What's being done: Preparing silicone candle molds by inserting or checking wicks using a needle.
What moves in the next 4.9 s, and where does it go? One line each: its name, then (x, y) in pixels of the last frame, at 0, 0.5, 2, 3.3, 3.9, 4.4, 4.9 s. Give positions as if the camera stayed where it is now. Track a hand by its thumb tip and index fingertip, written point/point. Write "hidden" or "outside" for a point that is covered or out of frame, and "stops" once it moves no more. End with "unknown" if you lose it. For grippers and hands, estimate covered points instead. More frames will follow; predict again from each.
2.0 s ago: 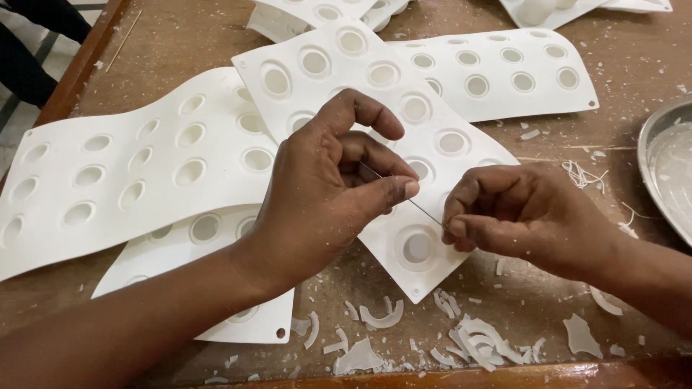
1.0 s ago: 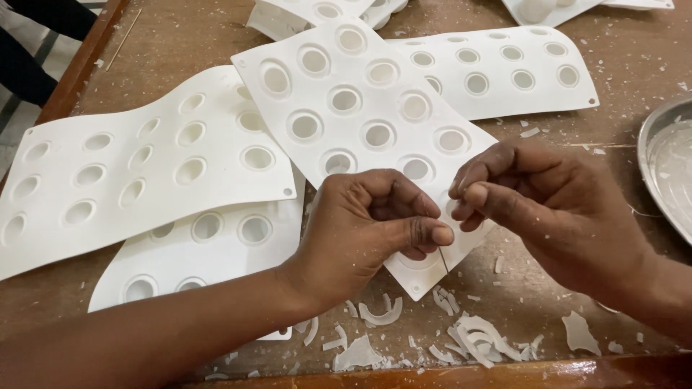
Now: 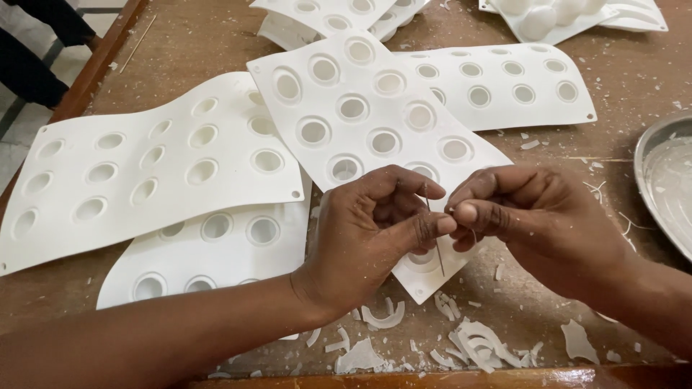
thin metal needle: (435, 236) (437, 247) (445, 252) (446, 253) (449, 255) stops
short white wick string: (467, 223) (470, 239) (452, 224) (453, 224) (466, 216) stops
left hand: (446, 220)/(439, 202) (452, 232)/(444, 227) (458, 246)/(453, 242) (458, 247)/(456, 243) (459, 249)/(455, 246) (464, 253)/(455, 251) (464, 253)/(458, 250)
right hand: (476, 210)/(457, 212) (469, 233)/(456, 237) (458, 228)/(450, 222) (459, 230)/(450, 223) (466, 226)/(453, 221) (465, 229)/(457, 228) (463, 237)/(455, 233)

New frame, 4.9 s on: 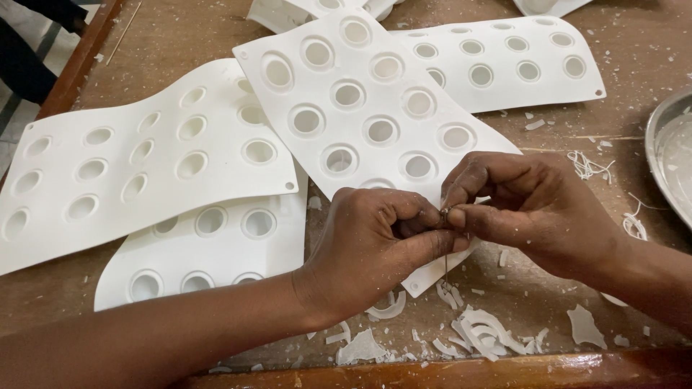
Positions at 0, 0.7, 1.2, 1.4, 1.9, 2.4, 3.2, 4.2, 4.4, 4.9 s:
thin metal needle: (446, 246) (413, 206) (407, 210) (380, 175) (384, 174) hidden hidden (420, 204) stops
short white wick string: (463, 205) (468, 206) (461, 210) (454, 164) (420, 177) (464, 181) (482, 179) (448, 215) (451, 210) (451, 221)
left hand: (460, 240)/(454, 236) (428, 180)/(435, 173) (433, 189)/(428, 188) (404, 152)/(407, 157) (411, 157)/(408, 163) (454, 239)/(446, 214) (462, 245)/(455, 224) (443, 208)/(436, 197) (438, 209)/(434, 195) (444, 211)/(440, 198)
right hand: (459, 222)/(451, 218) (473, 188)/(453, 197) (466, 203)/(453, 215) (486, 172)/(478, 188) (500, 143)/(502, 132) (484, 178)/(470, 184) (498, 165)/(491, 167) (466, 221)/(449, 218) stops

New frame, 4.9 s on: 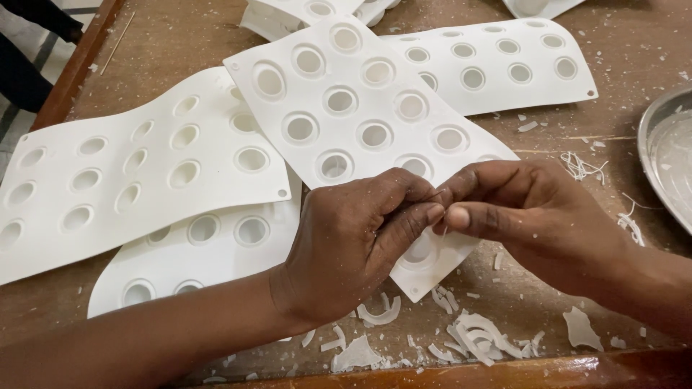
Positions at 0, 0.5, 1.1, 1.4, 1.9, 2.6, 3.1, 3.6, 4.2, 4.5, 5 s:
thin metal needle: (419, 204) (413, 203) (415, 216) stops
short white wick string: (447, 220) (450, 207) (448, 202) (447, 202) (452, 207) (452, 208) (453, 207) (454, 207) (450, 210) (449, 209) (450, 215)
left hand: (438, 210)/(434, 197) (437, 207)/(429, 210) (432, 215)/(431, 217) stops
right hand: (459, 215)/(440, 214) (458, 213)/(447, 213) (457, 200)/(442, 197) (453, 199)/(442, 198) (454, 202)/(442, 204) (454, 201)/(443, 201) (455, 198)/(444, 198) (456, 201)/(446, 200) (454, 205)/(442, 202) (454, 205)/(438, 199) (455, 205)/(438, 195)

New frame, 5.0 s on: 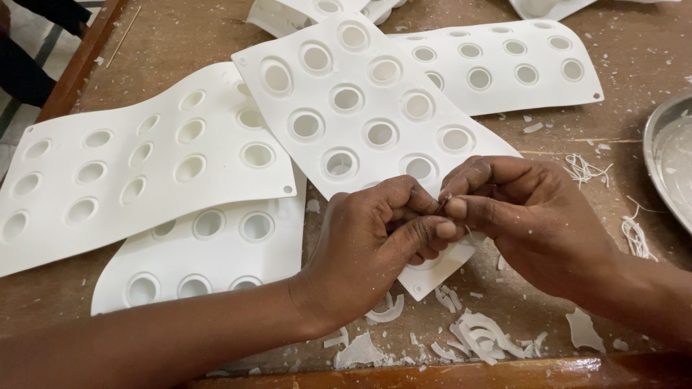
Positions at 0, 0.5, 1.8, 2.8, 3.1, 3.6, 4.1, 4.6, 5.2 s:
thin metal needle: (428, 220) (428, 221) (426, 260) (441, 252) (438, 252) (439, 246) (441, 248) (433, 249) (415, 235)
short white wick string: (462, 216) (461, 216) (442, 215) (446, 211) (442, 210) (438, 206) (444, 206) (440, 206) (438, 208)
left hand: (446, 219)/(445, 221) (444, 221)/(444, 221) (440, 222)/(420, 212) (436, 209)/(432, 201) (437, 215)/(429, 208) (429, 205)/(429, 210) (444, 211)/(434, 212) (436, 199)/(433, 205) (416, 183)/(413, 190)
right hand: (467, 206)/(450, 196) (465, 207)/(447, 204) (456, 231)/(444, 224) (458, 225)/(444, 224) (455, 225)/(441, 226) (455, 220)/(440, 222) (453, 222)/(441, 223) (452, 225)/(437, 222) (455, 222)/(443, 217)

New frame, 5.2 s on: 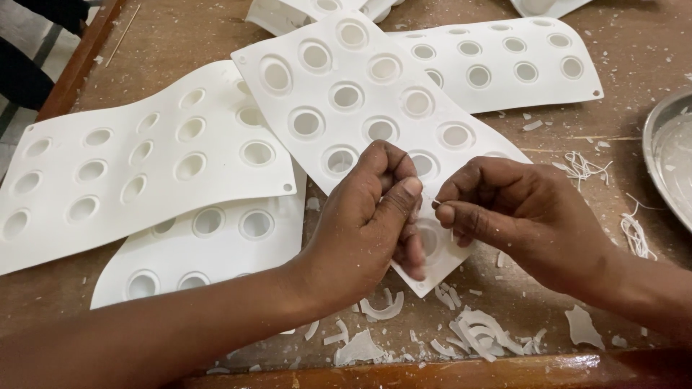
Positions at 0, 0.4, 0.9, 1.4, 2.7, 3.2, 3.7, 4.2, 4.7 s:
thin metal needle: (415, 229) hidden hidden hidden hidden hidden (339, 157) hidden hidden
short white wick string: (439, 203) (452, 189) (438, 176) (436, 195) (456, 192) (443, 206) (452, 190) (425, 223) (426, 232)
left hand: (416, 177)/(413, 185) (433, 176)/(424, 171) (397, 185)/(382, 194) (422, 200)/(415, 205) (413, 171)/(401, 191) (435, 204)/(425, 203) (366, 170)/(375, 131) (411, 252)/(414, 169) (421, 246)/(426, 168)
right hand: (455, 217)/(443, 212) (465, 199)/(459, 194) (479, 174)/(482, 169) (459, 205)/(462, 189) (466, 200)/(462, 193) (453, 218)/(446, 205) (463, 193)/(458, 195) (443, 228)/(431, 220) (430, 245)/(431, 237)

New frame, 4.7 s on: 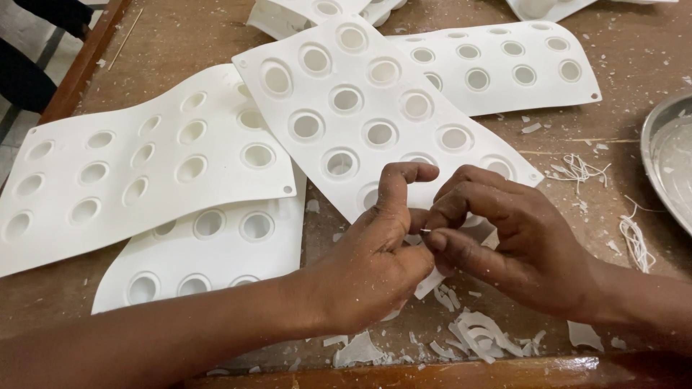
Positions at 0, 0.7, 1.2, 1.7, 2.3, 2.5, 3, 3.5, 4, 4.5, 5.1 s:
thin metal needle: hidden (441, 208) (434, 204) (433, 205) (437, 209) (438, 210) (437, 213) (436, 218) (429, 237) (423, 255) (419, 250)
short white wick string: (430, 231) (471, 199) (470, 209) (471, 209) (473, 210) (473, 210) (464, 212) (458, 213) (432, 211) (433, 206) (439, 208)
left hand: (427, 245)/(431, 167) (440, 219)/(439, 220) (433, 217)/(436, 211) (433, 219)/(437, 211) (431, 225)/(439, 212) (433, 227)/(438, 215) (434, 227)/(442, 218) (436, 228)/(444, 220) (446, 213)/(439, 205) (428, 209)/(419, 202) (426, 192)/(421, 193)
right hand: (434, 244)/(435, 237) (478, 196)/(466, 196) (467, 204)/(465, 207) (467, 206)/(464, 211) (467, 206)/(466, 212) (469, 204)/(463, 210) (464, 207)/(456, 209) (462, 211)/(452, 207) (450, 232)/(445, 227) (450, 235)/(448, 227) (452, 227)/(446, 221)

